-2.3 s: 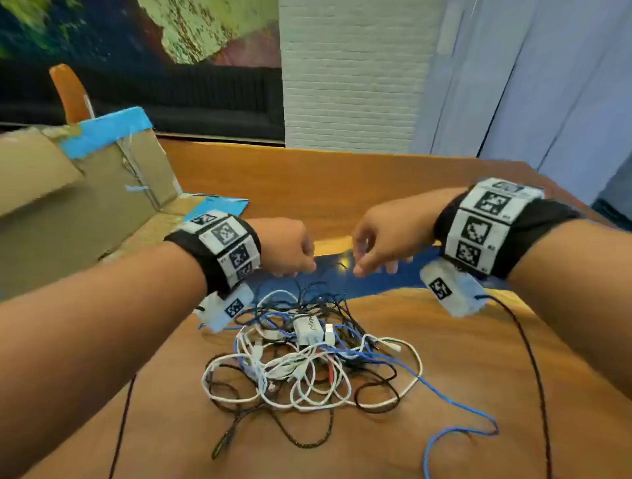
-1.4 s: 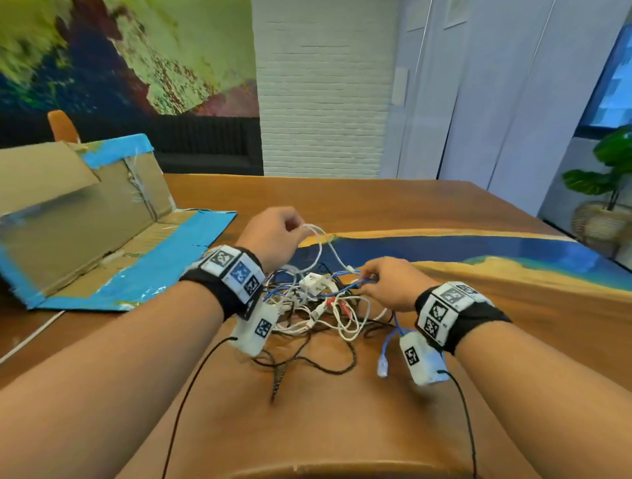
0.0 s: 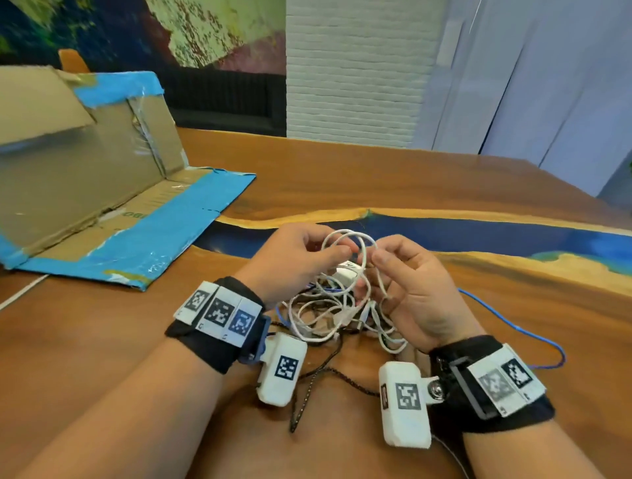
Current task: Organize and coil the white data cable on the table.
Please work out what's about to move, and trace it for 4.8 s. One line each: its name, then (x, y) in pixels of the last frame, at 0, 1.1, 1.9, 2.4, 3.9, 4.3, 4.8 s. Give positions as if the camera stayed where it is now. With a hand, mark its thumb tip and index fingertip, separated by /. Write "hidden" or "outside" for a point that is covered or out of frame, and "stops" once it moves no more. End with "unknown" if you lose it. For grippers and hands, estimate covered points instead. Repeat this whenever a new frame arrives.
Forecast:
white data cable: (351, 242) (348, 237) (363, 224) (391, 235) (329, 240) (365, 236) (373, 195)
left hand: (349, 250)/(357, 252) (310, 240)/(318, 239) (297, 233)/(296, 221) (365, 286)/(370, 261) (308, 195)/(325, 197) (345, 222)/(348, 224) (313, 207)/(328, 202)
right hand: (373, 255)/(371, 257) (412, 231)/(404, 258) (434, 228)/(419, 237) (416, 234)/(403, 224) (452, 233)/(452, 204) (387, 243)/(372, 249) (425, 228)/(404, 227)

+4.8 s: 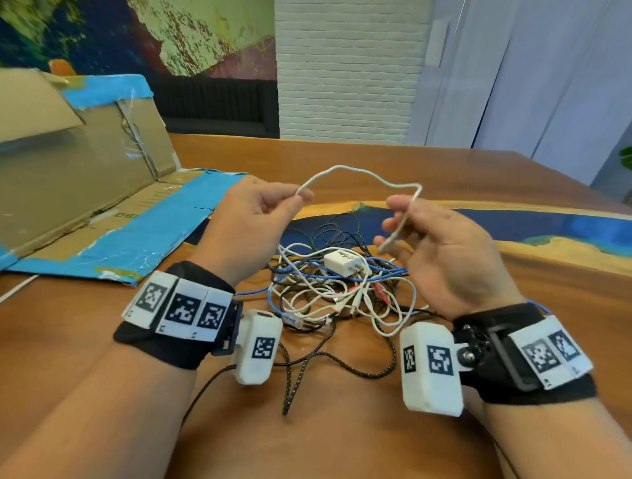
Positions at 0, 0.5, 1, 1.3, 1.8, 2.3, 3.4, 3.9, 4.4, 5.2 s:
white data cable: (355, 171) (313, 198) (346, 207) (342, 176) (340, 227) (327, 227) (331, 220) (338, 224) (342, 227) (323, 222)
left hand: (299, 191)/(314, 186) (342, 233)/(364, 224) (322, 194)/(336, 229) (274, 157)/(315, 158) (336, 217)/(359, 210) (289, 185)/(309, 207) (283, 187)/(303, 208) (298, 191)/(322, 210) (301, 201)/(320, 224) (310, 191)/(338, 175)
right hand: (412, 207)/(390, 207) (347, 252)/(338, 260) (359, 230)/(350, 253) (385, 217)/(369, 221) (350, 251)/(337, 278) (356, 258)/(345, 253) (410, 223)/(423, 189) (392, 248)/(367, 207) (383, 249)/(375, 241) (337, 260)/(315, 256)

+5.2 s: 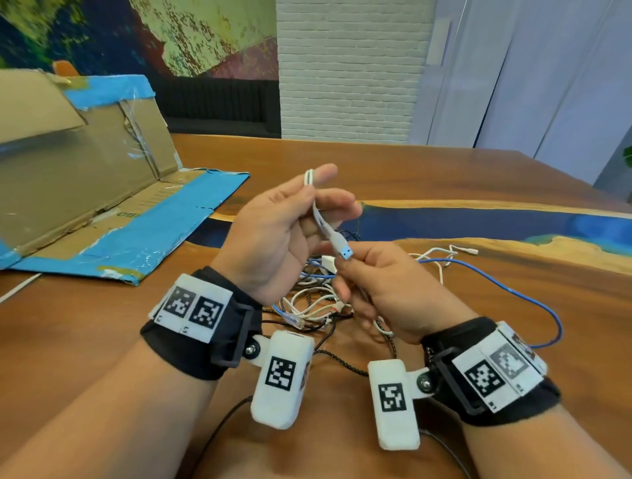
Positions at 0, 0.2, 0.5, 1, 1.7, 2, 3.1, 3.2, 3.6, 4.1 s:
white data cable: (322, 219) (320, 226) (310, 194) (330, 222) (350, 245) (320, 207) (341, 250) (342, 248) (339, 243) (351, 235)
left hand: (309, 189)/(337, 172) (314, 196)/(326, 176) (312, 201)/(327, 180) (321, 197)/(353, 193) (350, 219)/(361, 267) (307, 186)/(341, 176) (340, 219)/(329, 253) (336, 218)/(327, 253) (333, 214)/(332, 249) (339, 223)/(338, 249)
right hand: (336, 258)/(314, 254) (330, 271)/(315, 301) (336, 260)/(329, 284) (348, 249)/(326, 250) (364, 235)/(365, 241) (359, 246)/(335, 240) (360, 232)/(355, 221) (358, 232)/(345, 218) (347, 241)/(339, 226) (349, 243)/(357, 227)

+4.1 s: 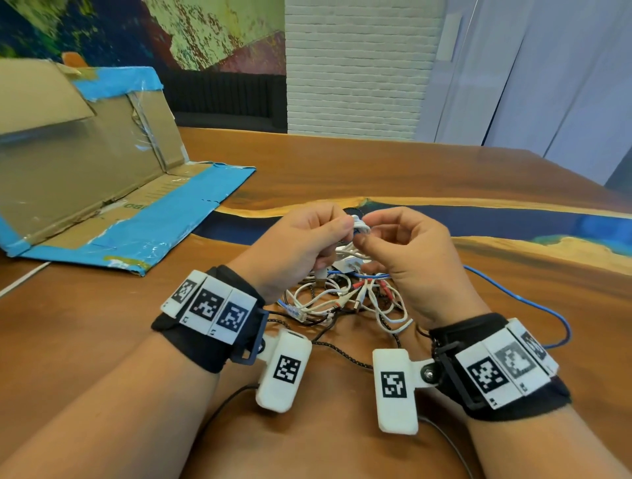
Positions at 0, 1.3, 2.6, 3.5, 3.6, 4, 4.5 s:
white data cable: (357, 229) (339, 228) (346, 226) (343, 216) (337, 211) (345, 208) (355, 210)
left hand: (345, 217)/(344, 243) (328, 209)/(332, 229) (341, 206)/(347, 218) (342, 219)/(338, 214) (334, 213)/(330, 208) (341, 217)/(338, 214) (340, 204)/(342, 206)
right hand: (355, 238)/(363, 222) (356, 238)/(360, 215) (356, 232)/(359, 218) (367, 237)/(369, 227) (368, 236)/(368, 230) (366, 234)/(365, 227) (369, 224)/(372, 226)

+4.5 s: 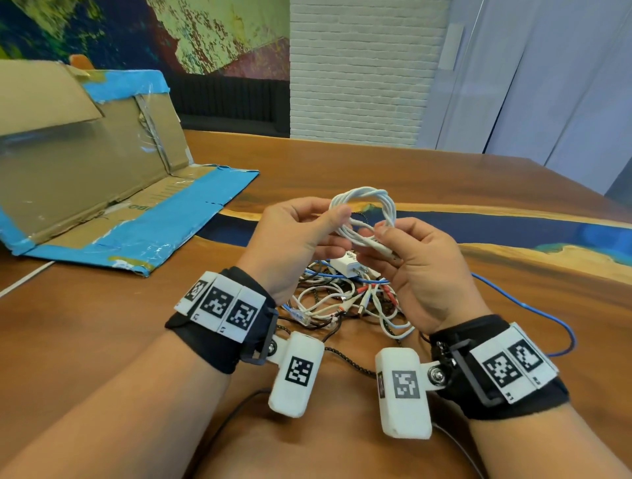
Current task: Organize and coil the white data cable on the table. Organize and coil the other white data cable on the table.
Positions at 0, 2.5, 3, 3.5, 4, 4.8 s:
white data cable: (362, 215) hidden outside outside hidden hidden
white data cable: (334, 302) (334, 302) (324, 298) (341, 229) (373, 182) (390, 228)

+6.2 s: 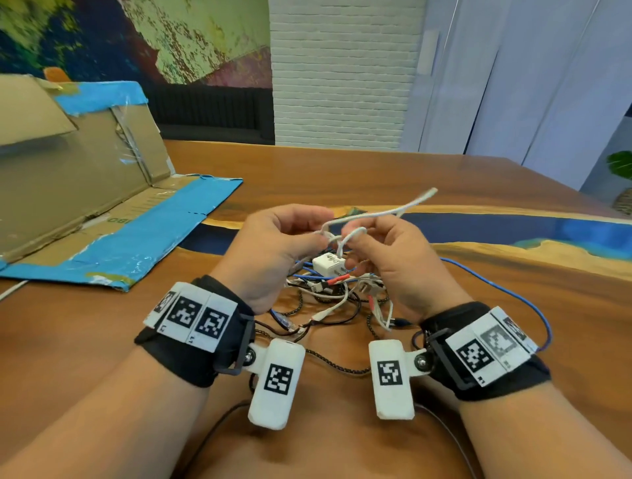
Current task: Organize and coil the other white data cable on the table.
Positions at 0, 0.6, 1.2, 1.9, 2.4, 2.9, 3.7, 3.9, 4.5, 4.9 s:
white data cable: (360, 219) (353, 227) (354, 222) (328, 193) (409, 229) (328, 227) (323, 204) (305, 227) (346, 214) (302, 233)
left hand: (324, 243)/(330, 220) (320, 238)/(325, 254) (327, 232)/(331, 244) (286, 193)/(297, 181) (328, 237)/(338, 236) (280, 185)/(294, 200) (265, 173)/(295, 155) (266, 175)/(286, 150) (317, 210)/(338, 236) (289, 194)/(283, 159)
right hand: (348, 233)/(343, 233) (362, 255)/(364, 250) (360, 232)/(348, 227) (367, 236)/(382, 182) (396, 193)/(378, 200) (417, 233)/(415, 161) (350, 247)/(328, 235) (322, 273)/(301, 271) (390, 212)/(378, 219) (319, 296)/(298, 281)

